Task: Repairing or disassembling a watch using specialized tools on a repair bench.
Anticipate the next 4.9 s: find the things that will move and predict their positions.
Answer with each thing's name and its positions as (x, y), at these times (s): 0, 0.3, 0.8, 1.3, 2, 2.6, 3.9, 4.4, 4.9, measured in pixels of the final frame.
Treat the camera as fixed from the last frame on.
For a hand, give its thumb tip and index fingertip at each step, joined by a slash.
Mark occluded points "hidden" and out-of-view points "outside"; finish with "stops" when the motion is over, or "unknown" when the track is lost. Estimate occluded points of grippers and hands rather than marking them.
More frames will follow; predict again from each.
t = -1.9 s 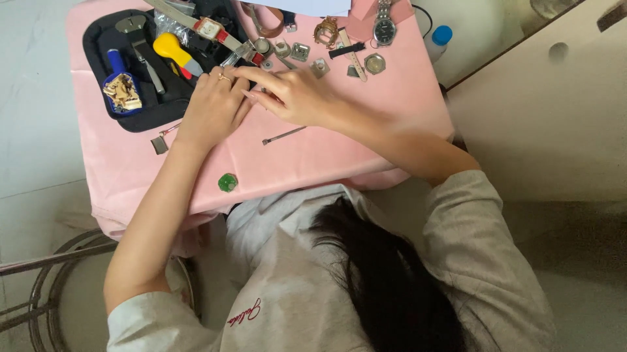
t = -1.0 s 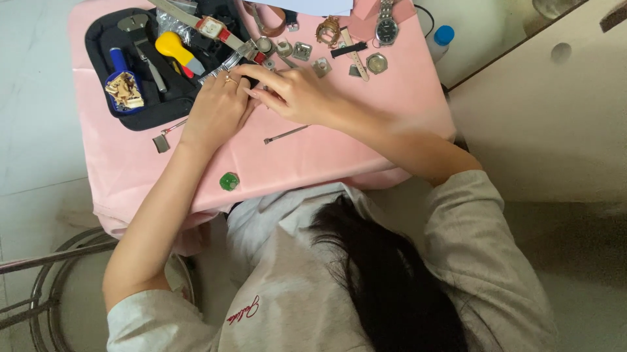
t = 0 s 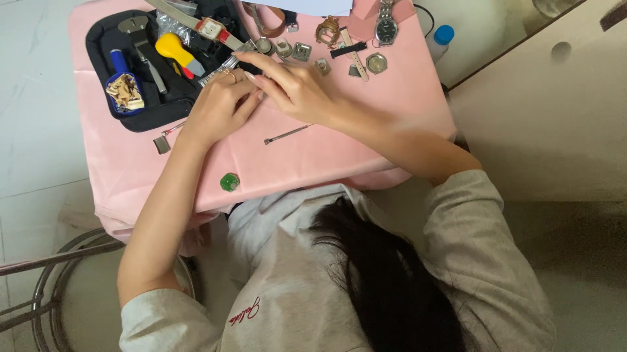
small metal watch band link piece: hidden hidden hidden hidden hidden hidden hidden (271, 107) (262, 86)
left hand: (259, 91)/(254, 97) (261, 92)/(260, 95) (257, 91)/(264, 88) (256, 92)/(263, 95) (253, 94)/(254, 88) (251, 103)/(263, 98) (251, 104)/(244, 110) (270, 112)/(268, 100) (255, 90)/(259, 80)
right hand: (260, 74)/(241, 56) (258, 78)/(239, 62) (252, 87)/(241, 65) (249, 87)/(234, 67) (253, 84)/(233, 67) (252, 81)/(234, 60) (253, 84)/(234, 69) (267, 60)/(247, 40) (264, 66)/(246, 46)

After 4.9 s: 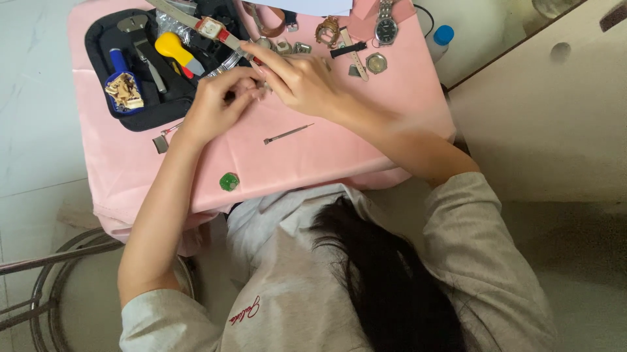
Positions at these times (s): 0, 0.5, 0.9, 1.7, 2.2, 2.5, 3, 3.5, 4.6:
left hand: (255, 90)/(259, 79) (249, 80)/(259, 75) (254, 91)/(257, 92) (259, 99)/(257, 96) (253, 98)/(257, 98) stops
right hand: (264, 65)/(247, 46) (261, 67)/(244, 49) (262, 68)/(245, 49) (252, 81)/(237, 65) (246, 85)/(235, 66) (255, 82)/(231, 68) (255, 85)/(231, 69) (254, 83)/(230, 71) (253, 81)/(236, 66)

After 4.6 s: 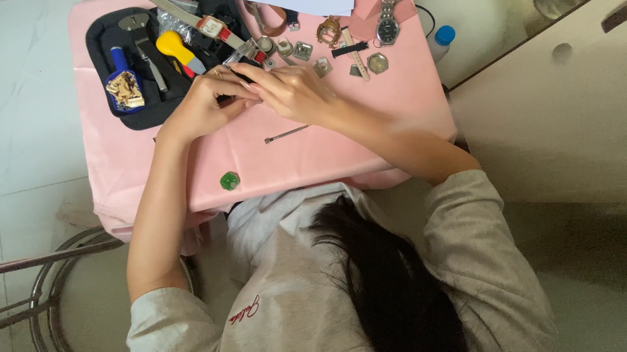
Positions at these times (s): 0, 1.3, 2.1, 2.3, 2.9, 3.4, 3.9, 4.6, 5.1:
small watchmaker's hammer: hidden hidden (299, 90) (299, 90) (297, 71) (285, 50) (286, 52) (285, 39) (284, 53)
right hand: (254, 80)/(238, 65) (257, 79)/(236, 65) (263, 56)/(258, 37) (305, 81)/(311, 78) (317, 63)/(307, 67) (299, 34)/(313, 53) (296, 35)/(310, 55) (295, 27)/(311, 51) (293, 41)/(307, 58)

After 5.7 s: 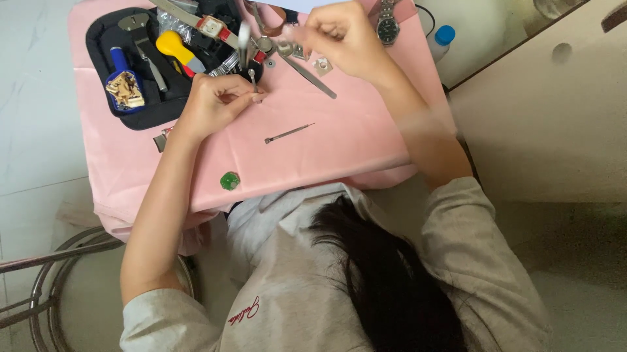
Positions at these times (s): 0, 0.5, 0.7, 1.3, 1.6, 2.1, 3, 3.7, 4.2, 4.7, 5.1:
small watchmaker's hammer: (284, 38) (285, 48) (283, 52) (283, 52) (285, 35) (285, 44) (284, 50) (285, 37) (287, 69) (336, 114) (336, 114)
right hand: (288, 32)/(308, 53) (291, 34)/(311, 53) (289, 43)/(309, 57) (291, 40)/(310, 57) (292, 31)/(310, 45) (292, 34)/(311, 52) (292, 38)/(316, 52) (290, 33)/(316, 46) (292, 63)/(305, 63) (254, 101)/(259, 75) (256, 82)/(257, 83)

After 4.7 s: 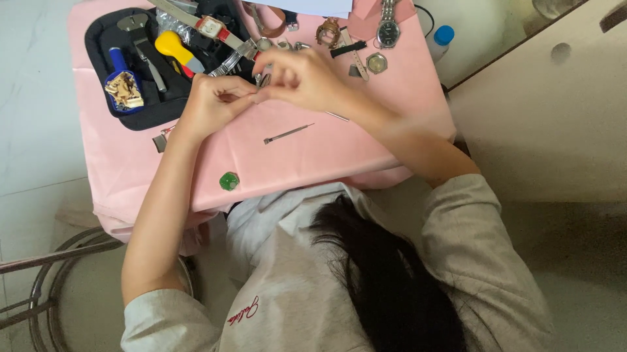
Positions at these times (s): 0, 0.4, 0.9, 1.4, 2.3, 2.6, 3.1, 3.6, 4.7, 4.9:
small watchmaker's hammer: (335, 114) (335, 114) (335, 114) (335, 114) (335, 114) (335, 114) (335, 114) (335, 114) (286, 56) (282, 56)
left hand: (262, 96)/(257, 96) (251, 103)/(259, 93) (253, 104)/(258, 94) (249, 104)/(259, 92) (253, 105)/(262, 93) (251, 107)/(261, 92) (258, 97)/(260, 96) stops
right hand: (253, 101)/(258, 76) (256, 82)/(256, 84) (255, 85)/(258, 84) (255, 81)/(257, 87) (256, 91)/(258, 92) (251, 90)/(255, 94) (252, 90)/(262, 93) (305, 107)/(309, 88) (295, 47)/(305, 59) (288, 52)/(296, 58)

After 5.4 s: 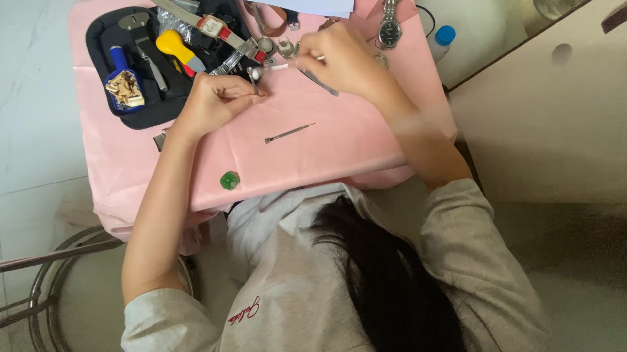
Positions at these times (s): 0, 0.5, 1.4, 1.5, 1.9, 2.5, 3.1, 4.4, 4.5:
small watchmaker's hammer: (288, 66) (339, 113) hidden hidden hidden hidden hidden hidden hidden
left hand: (260, 98)/(257, 97) (260, 97)/(259, 93) (251, 102)/(262, 94) (250, 103)/(262, 94) (258, 106)/(265, 98) (259, 96)/(266, 91) (253, 103)/(265, 96) (260, 98)/(268, 90) (260, 98)/(260, 98)
right hand: (294, 59)/(304, 66) (255, 89)/(252, 66) (255, 89)/(257, 83) (256, 86)/(257, 83) (255, 86)/(254, 84) (256, 86)/(258, 78) (260, 84)/(261, 79) (256, 81)/(254, 81) (253, 87)/(254, 79)

